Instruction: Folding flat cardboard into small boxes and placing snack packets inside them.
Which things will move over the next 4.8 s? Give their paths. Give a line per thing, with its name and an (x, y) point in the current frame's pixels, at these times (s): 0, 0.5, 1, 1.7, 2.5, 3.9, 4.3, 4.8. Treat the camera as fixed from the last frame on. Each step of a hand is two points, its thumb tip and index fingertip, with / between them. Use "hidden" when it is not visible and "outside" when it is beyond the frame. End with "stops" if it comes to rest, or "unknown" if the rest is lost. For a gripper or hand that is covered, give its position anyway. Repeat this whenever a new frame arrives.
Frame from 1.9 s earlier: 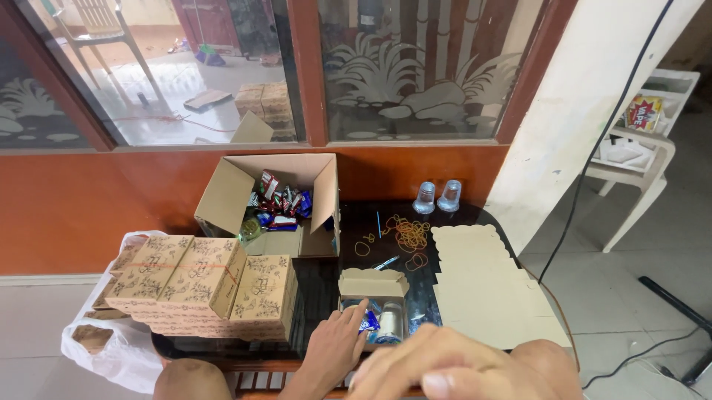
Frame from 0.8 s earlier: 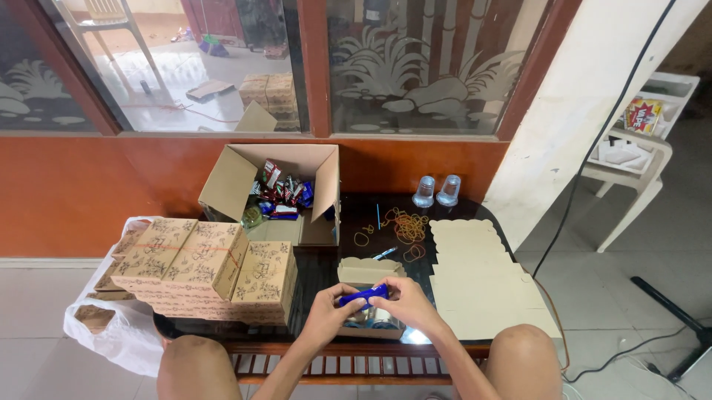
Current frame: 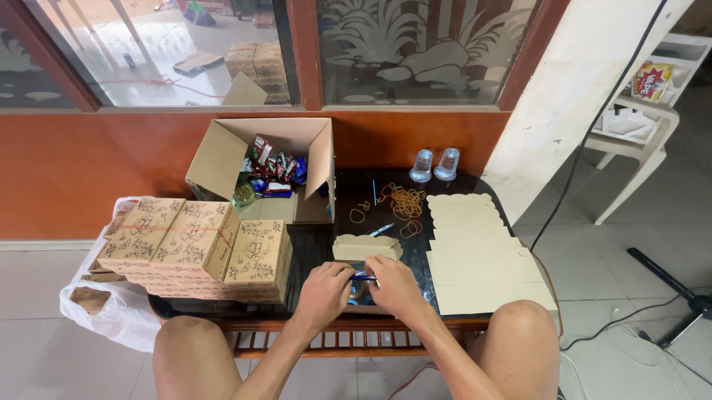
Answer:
left hand: (348, 282)/(353, 273) (351, 282)/(352, 280) (346, 277)/(338, 247) (349, 258)/(335, 255) (332, 270)/(335, 250) (339, 278)/(334, 291) (338, 280)/(332, 291) (339, 283)/(326, 286)
right hand: (375, 283)/(370, 276) (371, 279)/(372, 276) (380, 258)/(388, 245) (384, 238)/(395, 243) (408, 235)/(393, 245) (391, 279)/(392, 282) (391, 284)/(392, 293) (389, 286)/(400, 287)

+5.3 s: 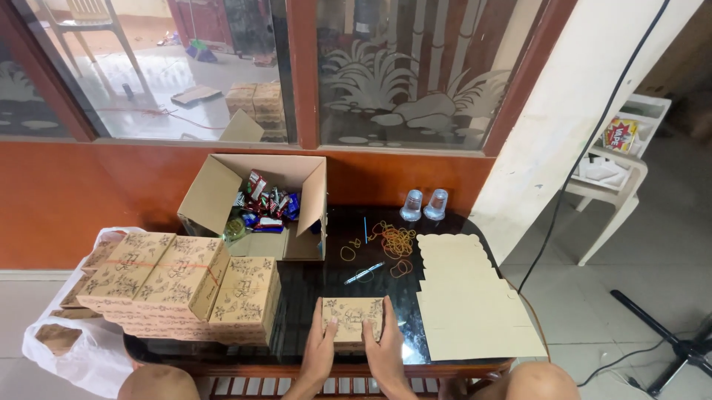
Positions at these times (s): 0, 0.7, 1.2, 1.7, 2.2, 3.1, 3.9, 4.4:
small printed cardboard box: (353, 321) (350, 323) (361, 327) (361, 347) (352, 341) (359, 346) (350, 373) (351, 383)
yellow rubber band: (397, 271) (397, 271) (397, 271) (397, 271) (397, 271) (397, 273) (416, 313) (376, 328)
left hand: (333, 318)/(318, 299) (329, 321)/(319, 301) (339, 331)/(329, 321) (351, 355)/(333, 352) (338, 332)/(318, 307) (341, 319)/(334, 314) (333, 319)/(355, 328) (332, 330)/(353, 334)
right hand: (366, 320)/(387, 297) (369, 322)/(387, 301) (380, 314)/(393, 303) (373, 317)/(374, 308) (377, 300)/(375, 299) (403, 285)/(406, 287) (424, 299)/(424, 293) (378, 322)/(374, 320)

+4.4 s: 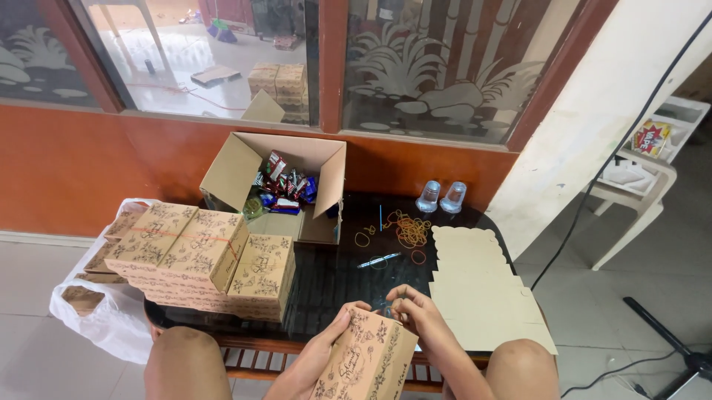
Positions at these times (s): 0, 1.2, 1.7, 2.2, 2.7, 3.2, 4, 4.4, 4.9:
small printed cardboard box: (365, 360) (373, 372) (374, 373) (372, 373) (377, 376) (370, 363) (353, 337) (345, 323) (344, 315)
yellow rubber band: (392, 310) (375, 315) (374, 315) (379, 319) (371, 321) (359, 321) (356, 297) (333, 302) (353, 311)
left hand: (350, 308)/(370, 314) (364, 323)/(384, 320) (368, 326)/(388, 327) (372, 332)/(386, 335) (378, 330)/(359, 315) (368, 321)/(342, 320) (343, 297)/(317, 299) (326, 286)/(300, 287) (318, 283)/(295, 281)
right hand: (393, 305)/(389, 302) (375, 311)/(370, 315) (372, 311)/(372, 314) (378, 309)/(380, 313) (378, 306)/(379, 313) (381, 311)/(403, 326) (385, 297)/(404, 315) (373, 306)/(390, 321) (352, 322)/(368, 320)

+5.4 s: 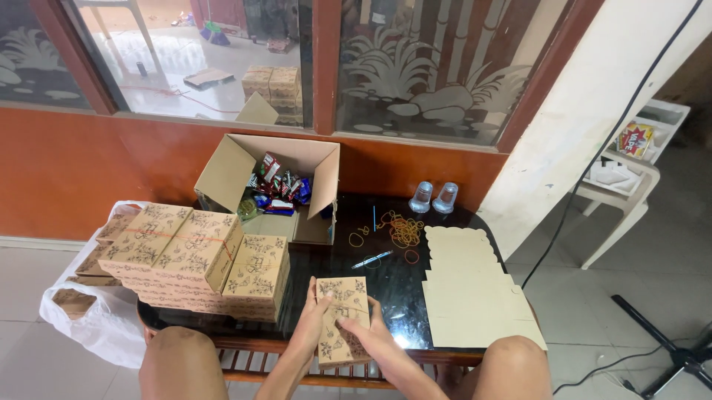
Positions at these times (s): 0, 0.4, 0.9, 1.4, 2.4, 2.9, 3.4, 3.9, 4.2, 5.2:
small printed cardboard box: (343, 319) (360, 311) (370, 299) (362, 305) (345, 321) (363, 307) (366, 310) (353, 308) stops
left hand: (329, 296)/(309, 278) (354, 302)/(329, 272) (367, 316)/(334, 276) (367, 338)/(330, 291) (330, 299)/(327, 290) (353, 311)/(350, 303) (351, 310)/(359, 306) (329, 300)/(319, 289) (344, 306)/(322, 282) (344, 308)/(327, 283)
right hand: (341, 314)/(360, 299) (363, 302)/(354, 303) (374, 294)/(374, 294) (370, 294)/(369, 300) (353, 307)/(362, 302) (374, 296)/(382, 297) (384, 286)/(391, 283) (378, 304)/(381, 299) (379, 306)/(384, 308) (361, 309)/(395, 289)

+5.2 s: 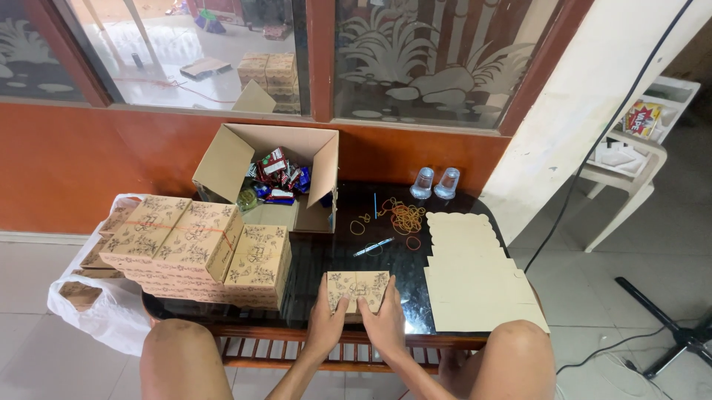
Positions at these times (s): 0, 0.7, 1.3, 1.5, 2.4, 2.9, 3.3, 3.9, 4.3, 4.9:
small printed cardboard box: (357, 294) (354, 292) (357, 296) (363, 296) (365, 317) (345, 285) (264, 249) (248, 248) stops
left hand: (345, 295)/(327, 271) (346, 294)/(325, 271) (345, 295)/(326, 270) (340, 296)/(329, 279) (349, 320)/(338, 298) (328, 310)/(315, 276) (260, 281)/(231, 266) (236, 274)/(205, 268) (244, 281)/(216, 279) (244, 282)/(217, 285)
right hand: (362, 297)/(396, 276) (349, 289)/(344, 270) (363, 293)/(376, 268) (378, 298)/(402, 286) (394, 310)/(389, 306) (396, 287)/(389, 280) (399, 286)/(390, 280) (392, 284)/(382, 279) stops

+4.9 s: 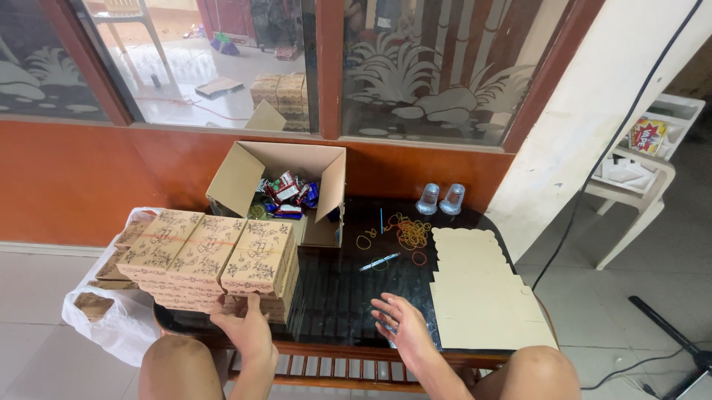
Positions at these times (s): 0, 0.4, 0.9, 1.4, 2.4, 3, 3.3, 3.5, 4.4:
flat scalloped cardboard sheet: (484, 291) (484, 291) (484, 291) (484, 291) (484, 287) (484, 261) (504, 256) (485, 243) (391, 301)
left hand: (252, 294)/(225, 297) (253, 290)/(222, 301) (304, 301)/(303, 292) (362, 387)/(367, 328) (354, 383)/(365, 332) (353, 384)/(365, 331) (353, 384)/(365, 332) (353, 384)/(364, 331) (336, 366)/(322, 309)
right hand: (391, 299)/(381, 295) (390, 298)/(385, 294) (432, 355)/(432, 295) (448, 354)/(432, 298) (456, 313)/(464, 312) (498, 271)/(494, 283) (516, 249)/(511, 263) (498, 238)/(491, 253) (353, 335)/(351, 336)

